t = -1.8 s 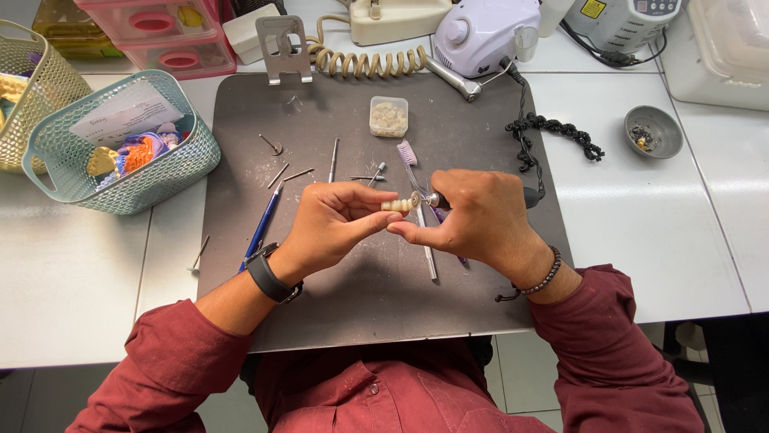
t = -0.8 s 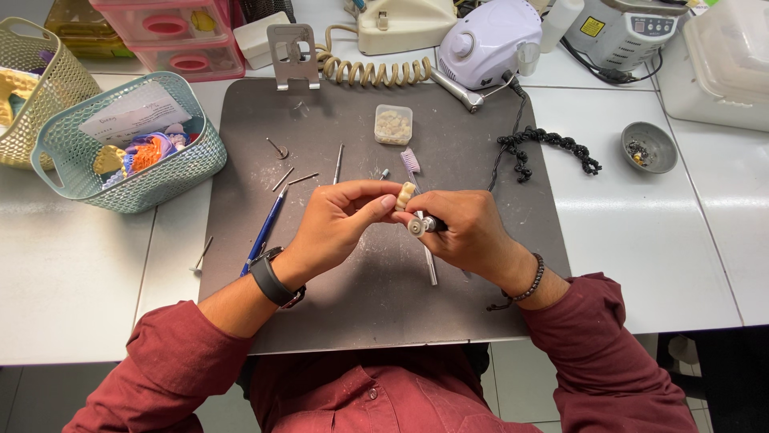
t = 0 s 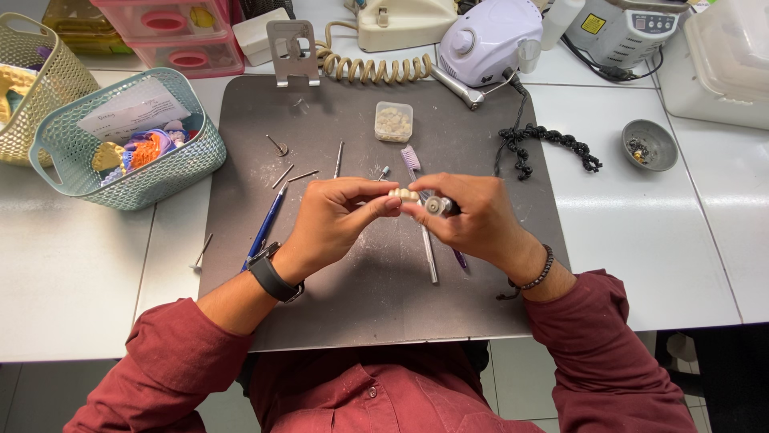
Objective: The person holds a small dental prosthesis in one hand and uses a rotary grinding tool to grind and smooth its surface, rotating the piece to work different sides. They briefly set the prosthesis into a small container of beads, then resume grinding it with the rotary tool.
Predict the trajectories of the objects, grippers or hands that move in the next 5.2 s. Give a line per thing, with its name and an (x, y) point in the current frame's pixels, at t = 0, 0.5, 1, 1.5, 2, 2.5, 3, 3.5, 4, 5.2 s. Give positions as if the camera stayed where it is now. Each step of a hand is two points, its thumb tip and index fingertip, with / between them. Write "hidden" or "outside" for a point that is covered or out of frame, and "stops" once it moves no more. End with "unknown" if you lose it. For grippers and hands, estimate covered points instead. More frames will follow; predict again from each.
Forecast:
ivory dental bridge prosthesis: (404, 195) (407, 209) (409, 209) (406, 209) (406, 207) (409, 206) (410, 210) (411, 212) (413, 212) (404, 213)
left hand: (391, 202)/(399, 186) (397, 217)/(401, 199) (399, 220)/(404, 202) (397, 218)/(402, 200) (395, 213)/(400, 196) (395, 216)/(403, 199) (395, 219)/(403, 201) (398, 223)/(404, 203) (398, 222)/(405, 204) (394, 221)/(396, 205)
right hand: (405, 214)/(416, 189) (401, 221)/(447, 214) (402, 224)/(448, 216) stops

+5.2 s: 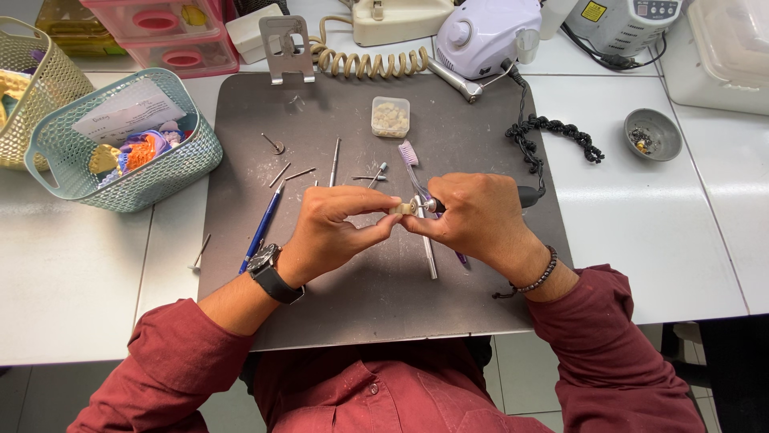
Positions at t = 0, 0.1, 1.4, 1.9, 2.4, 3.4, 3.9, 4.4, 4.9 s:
ivory dental bridge prosthesis: (402, 209) (403, 208) (403, 207) (406, 209) (407, 211) (407, 205) (409, 216) (412, 228) (412, 226)
black rotary grinding handpiece: (440, 206) (439, 208) (441, 204) (443, 199) (443, 201) (450, 214) (447, 205) (448, 220) (446, 220)
left hand: (393, 217)/(395, 202) (392, 213)/(393, 200) (394, 215)/(394, 201) (393, 217)/(396, 204) (393, 218)/(400, 205) (393, 212)/(399, 196) (392, 228)/(402, 209) stops
right hand: (398, 222)/(451, 215) (394, 222)/(452, 215) (397, 223)/(452, 214) (398, 219)/(458, 214) (396, 219)/(457, 209) (403, 222)/(415, 202) (397, 233)/(457, 212) (397, 244)/(452, 220) (396, 237)/(452, 221)

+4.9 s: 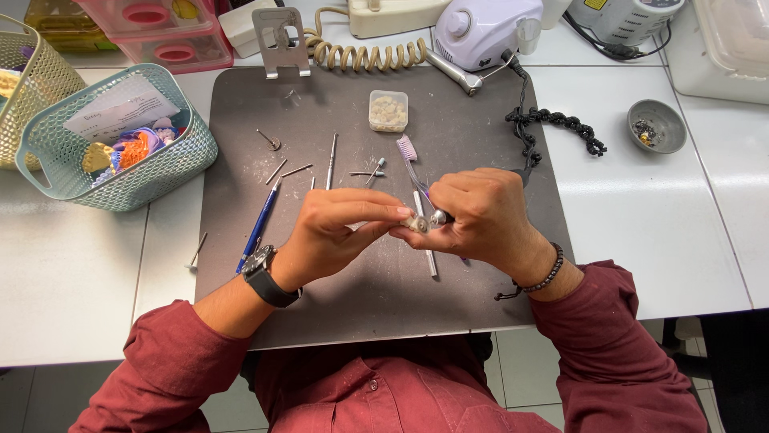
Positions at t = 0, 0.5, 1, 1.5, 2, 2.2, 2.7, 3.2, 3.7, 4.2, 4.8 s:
ivory dental bridge prosthesis: (411, 223) (411, 216) (412, 217) (412, 225) (407, 221) (407, 221) (407, 218) (406, 204) (403, 209) (407, 232) (406, 220)
black rotary grinding handpiece: (446, 216) (446, 210) (448, 202) (447, 217) (453, 209) (449, 214) (448, 216) (466, 212) (456, 219) (442, 224) (456, 217)
right hand: (395, 233)/(452, 217) (392, 225)/(458, 212) (394, 228)/(462, 210) (397, 237)/(454, 221) (397, 244)/(463, 214) (394, 247)/(463, 218) (391, 245)/(462, 219) (408, 220)/(420, 196) (402, 233)/(429, 213) (393, 257)/(446, 226) (401, 234)/(442, 217)

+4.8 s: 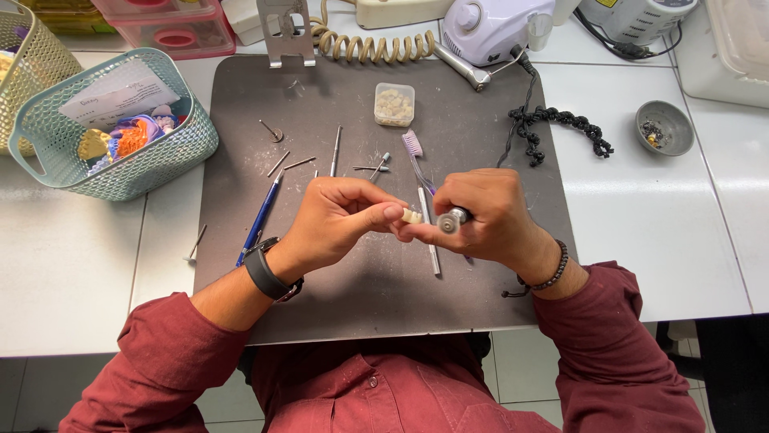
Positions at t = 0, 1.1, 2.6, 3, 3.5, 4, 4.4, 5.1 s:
left hand: (392, 208)/(402, 211) (402, 223)/(407, 203) stops
right hand: (404, 231)/(446, 215) (395, 239)/(459, 216) (394, 237)/(456, 215) (396, 236)/(459, 215) (395, 237)/(455, 216) (394, 234)/(466, 214) stops

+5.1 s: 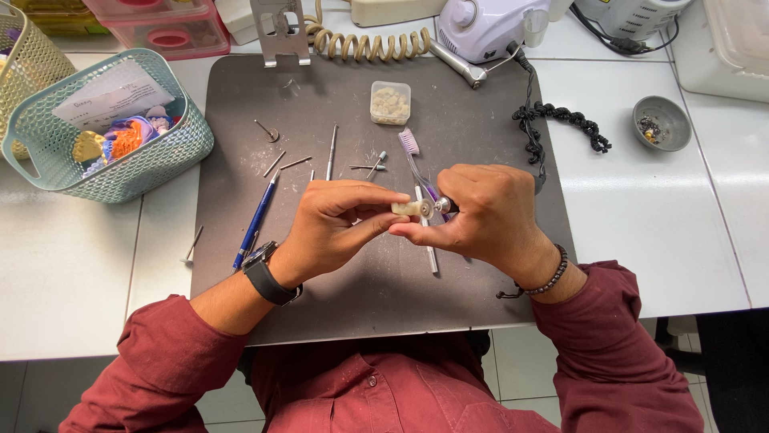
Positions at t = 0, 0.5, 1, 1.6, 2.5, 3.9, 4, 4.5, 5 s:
ivory dental bridge prosthesis: (406, 208) (408, 200) (407, 195) (407, 186) (409, 198) (405, 191) (405, 189) (405, 197) (408, 216)
black rotary grinding handpiece: (449, 204) (465, 198) (457, 224) (462, 202) (444, 199) (467, 205) (459, 214) (445, 218) (445, 202)
left hand: (396, 217)/(404, 198) (394, 212)/(403, 191) (390, 196)/(402, 182) (399, 201)/(413, 177) (400, 209)/(403, 193) (397, 199)/(410, 187) (395, 198)/(408, 177) (403, 216)/(412, 176) (405, 240)/(413, 199)
right hand: (391, 233)/(464, 210) (403, 227)/(460, 195) (399, 221)/(423, 203) (413, 198)/(417, 176) (394, 227)/(454, 206) (411, 210)/(423, 190) (408, 209)/(420, 193) (413, 224)/(419, 206) (415, 262)/(449, 204)

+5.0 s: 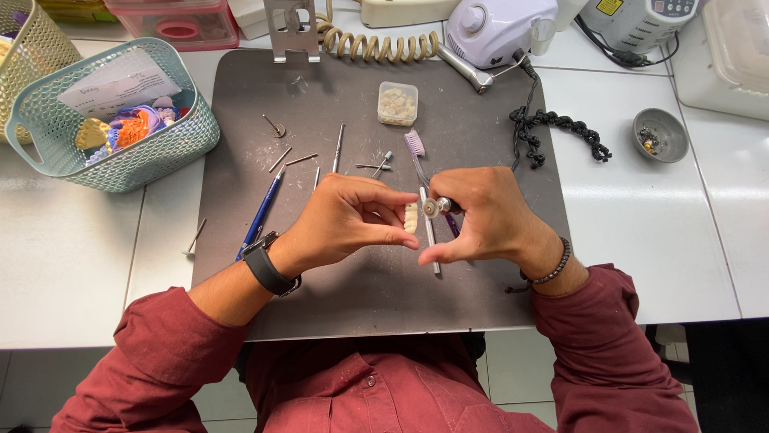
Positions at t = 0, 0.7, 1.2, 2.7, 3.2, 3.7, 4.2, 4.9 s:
ivory dental bridge prosthesis: (411, 216) (414, 231) (415, 233) (407, 203) (406, 186) (412, 207) (411, 201) (408, 202)
black rotary grinding handpiece: (448, 204) (447, 217) (448, 220) (469, 205) (457, 206) (444, 203) (460, 195) (466, 182)
left hand: (407, 240)/(417, 200) (406, 254)/(423, 217) (406, 255)/(422, 222) (396, 191)/(412, 217) (401, 199)/(408, 176) (405, 219)/(412, 203) (404, 208)/(411, 196) (402, 208)/(420, 196)
right hand: (416, 263)/(452, 206) (406, 277)/(460, 219) (406, 277)/(463, 220) (421, 207)/(418, 184) (428, 202)/(423, 184) (398, 233)/(454, 208) (409, 225)/(456, 195) (442, 176)/(439, 172)

